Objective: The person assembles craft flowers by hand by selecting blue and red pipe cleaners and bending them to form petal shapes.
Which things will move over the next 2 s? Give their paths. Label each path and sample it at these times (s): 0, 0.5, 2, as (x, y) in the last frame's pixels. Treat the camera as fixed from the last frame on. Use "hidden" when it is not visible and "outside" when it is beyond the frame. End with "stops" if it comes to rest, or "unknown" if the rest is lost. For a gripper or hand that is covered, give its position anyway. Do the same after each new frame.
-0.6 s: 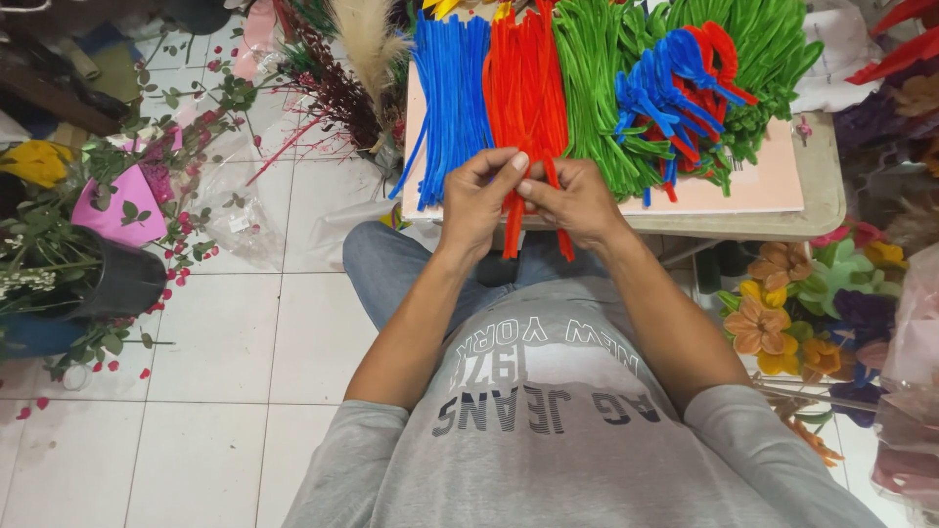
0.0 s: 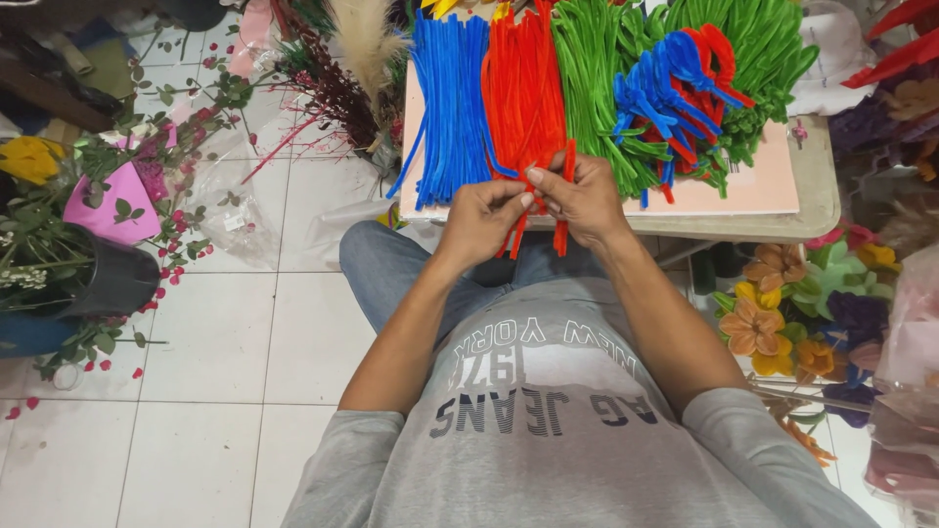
bent red pipe cleaner: (541, 198) (550, 180) (542, 194)

